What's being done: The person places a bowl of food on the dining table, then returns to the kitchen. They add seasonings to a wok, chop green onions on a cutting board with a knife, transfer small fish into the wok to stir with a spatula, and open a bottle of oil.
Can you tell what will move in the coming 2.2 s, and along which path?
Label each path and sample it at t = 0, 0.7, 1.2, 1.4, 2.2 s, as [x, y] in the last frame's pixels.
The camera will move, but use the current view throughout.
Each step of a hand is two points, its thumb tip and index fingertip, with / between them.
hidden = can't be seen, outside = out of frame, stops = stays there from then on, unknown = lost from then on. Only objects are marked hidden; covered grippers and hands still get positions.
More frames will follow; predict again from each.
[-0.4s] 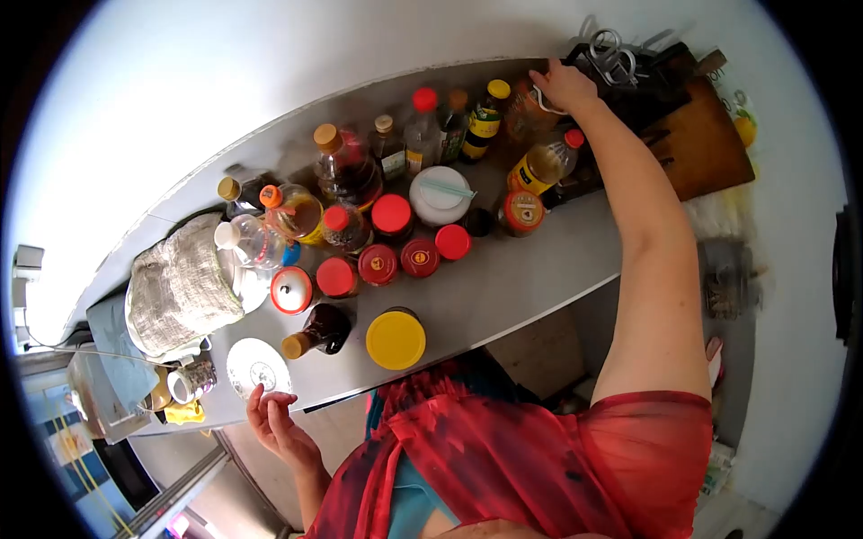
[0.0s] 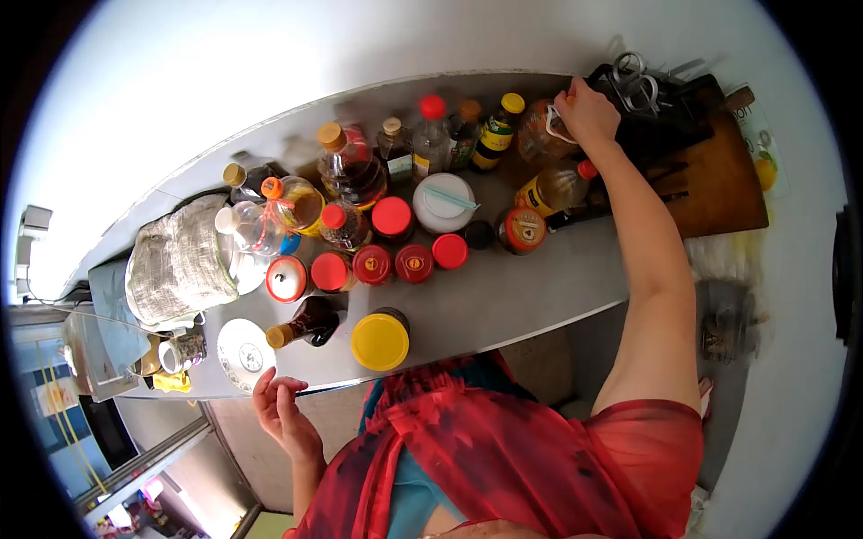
large plastic oil bottle with orange label: [542, 131] [585, 103] [283, 509] outside outside
left hand: [280, 388]/[270, 368] [472, 315]/[404, 224] [383, 473]/[218, 408] outside/[200, 505] outside
right hand: [562, 93]/[574, 94] [629, 0]/[655, 10] outside outside outside

